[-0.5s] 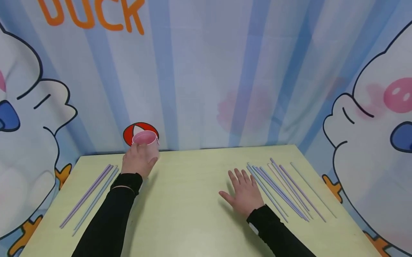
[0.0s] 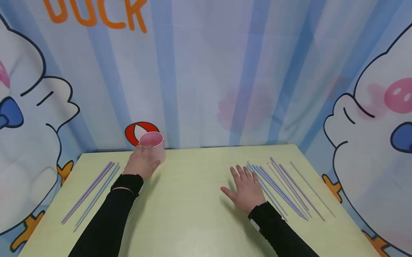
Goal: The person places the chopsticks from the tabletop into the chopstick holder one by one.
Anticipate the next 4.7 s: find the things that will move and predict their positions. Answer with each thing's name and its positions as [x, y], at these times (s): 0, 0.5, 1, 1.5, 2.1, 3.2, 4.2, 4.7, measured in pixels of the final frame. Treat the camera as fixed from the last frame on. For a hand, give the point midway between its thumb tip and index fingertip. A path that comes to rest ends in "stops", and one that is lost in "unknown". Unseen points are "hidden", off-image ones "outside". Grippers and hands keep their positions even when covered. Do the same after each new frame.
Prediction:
small pink bucket holder: [153, 147] [172, 162] [191, 177] [205, 187] stops
pale blue chopstick: hidden hidden [130, 211] [130, 211] [145, 185] [135, 193] [169, 144] [184, 159]
left hand: [160, 151] [175, 167] [192, 182] [203, 193] [144, 185] [144, 171] [165, 130] [180, 145]
right hand: [225, 174] [220, 173] [208, 172] [201, 175] stops

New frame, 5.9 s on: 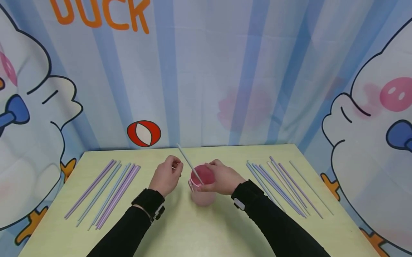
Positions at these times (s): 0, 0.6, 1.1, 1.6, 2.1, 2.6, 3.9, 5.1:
purple chopstick: [120, 197] [120, 197] [137, 171] [142, 175] [151, 180] [150, 171] [170, 145] [190, 165]
left hand: [183, 161] [146, 174] [138, 180] [141, 181] [147, 180] [152, 175] [163, 129] [187, 155]

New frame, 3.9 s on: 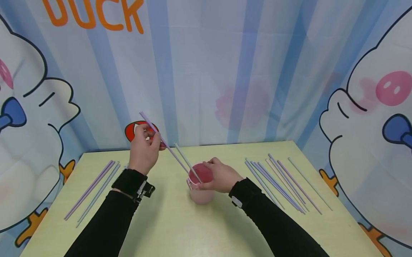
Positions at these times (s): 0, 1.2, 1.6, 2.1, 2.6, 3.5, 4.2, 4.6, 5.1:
purple chopstick: [167, 145] [188, 165] stops
pink chopstick: [118, 196] [118, 196] [118, 196] [118, 196] [118, 196] [135, 172] [151, 179] [152, 176] [151, 175]
left hand: [160, 129] [184, 154] [186, 156] [168, 164] [134, 179] [134, 181] [150, 180] [152, 172] [154, 153]

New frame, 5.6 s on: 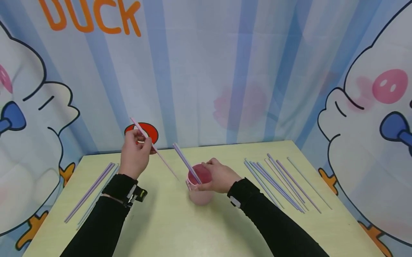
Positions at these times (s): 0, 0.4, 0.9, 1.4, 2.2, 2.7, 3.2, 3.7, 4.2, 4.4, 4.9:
pink chopstick: [154, 148] [165, 148] [179, 158] [184, 164] [188, 167] stops
purple chopstick: [115, 198] [115, 198] [115, 198] [115, 198] [115, 198] [115, 198] [115, 198] [131, 173] [133, 176] [137, 178] [148, 181]
left hand: [152, 135] [160, 134] [173, 145] [181, 153] [184, 158] [165, 165] [137, 178] [133, 182] [134, 184] [137, 185] [147, 182]

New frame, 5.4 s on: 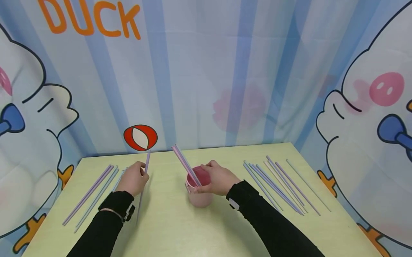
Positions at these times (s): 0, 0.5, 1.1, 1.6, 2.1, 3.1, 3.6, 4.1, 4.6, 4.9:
purple chopstick: [143, 186] [152, 158] [168, 149] [180, 161] [184, 165] [188, 169] stops
left hand: [150, 167] [151, 142] [161, 135] [173, 147] [180, 156] [177, 162] [142, 174] [131, 184] stops

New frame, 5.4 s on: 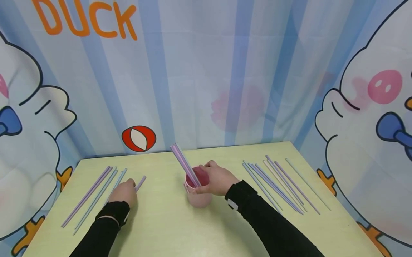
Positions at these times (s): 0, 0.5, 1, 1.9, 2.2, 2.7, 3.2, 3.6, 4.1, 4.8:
purple chopstick: [140, 183] [136, 187] [148, 158] [167, 152] [172, 158] [180, 165] [184, 169] stops
left hand: [138, 184] [143, 166] [147, 142] [161, 136] [166, 142] [174, 153] [180, 160] [180, 161] [168, 167] [128, 182]

